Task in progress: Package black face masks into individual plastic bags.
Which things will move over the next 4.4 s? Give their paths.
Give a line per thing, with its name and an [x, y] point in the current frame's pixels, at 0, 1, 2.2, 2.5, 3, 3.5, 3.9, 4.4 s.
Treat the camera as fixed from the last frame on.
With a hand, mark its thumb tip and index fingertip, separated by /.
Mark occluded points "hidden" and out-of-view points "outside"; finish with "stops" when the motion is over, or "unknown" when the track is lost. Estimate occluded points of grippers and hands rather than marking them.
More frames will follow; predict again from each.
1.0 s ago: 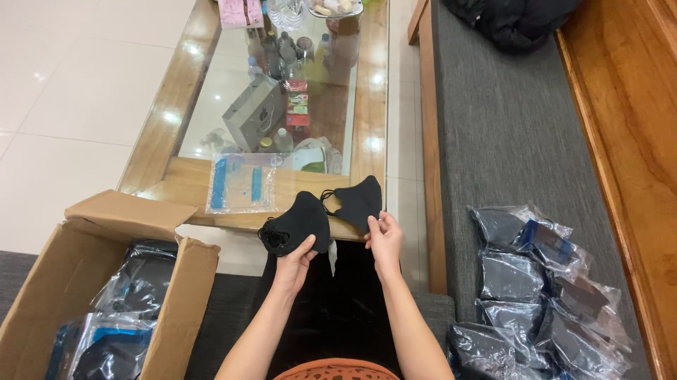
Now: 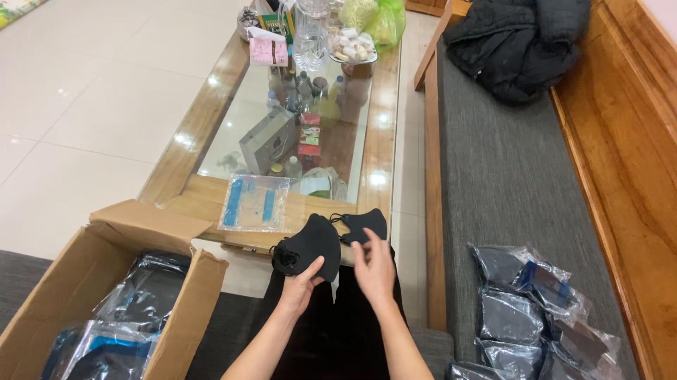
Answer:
stack of black face masks: [310, 248] [318, 258] [312, 251] [305, 249] [310, 251] [310, 250] [314, 251] [321, 266]
left hand: [321, 260]/[313, 242] [335, 272]/[329, 258] [329, 265]/[316, 249] [317, 262]/[306, 246] [324, 265]/[314, 248] [323, 263]/[316, 246] [327, 266]/[322, 251] [339, 278]/[332, 257]
right hand: [356, 244]/[364, 230] [340, 243]/[339, 229] [341, 256]/[341, 250] [373, 248]/[373, 245] [376, 247]/[387, 236] [351, 247]/[360, 233] [333, 260]/[346, 240] [343, 248]/[343, 236]

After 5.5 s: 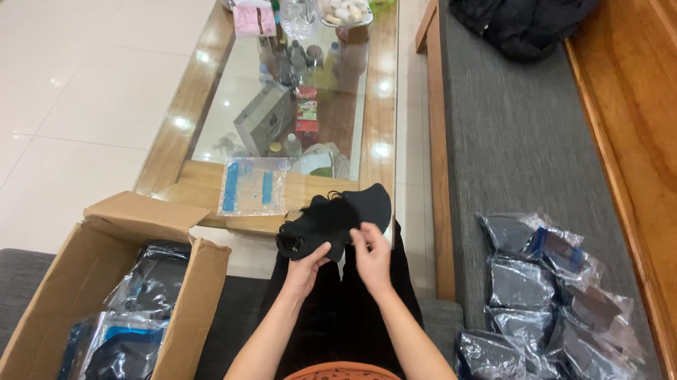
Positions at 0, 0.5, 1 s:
black face mask: [333, 220] [366, 207] [365, 207]
right hand: [356, 231]/[359, 225] [378, 225]/[383, 220] [376, 225]/[386, 211]

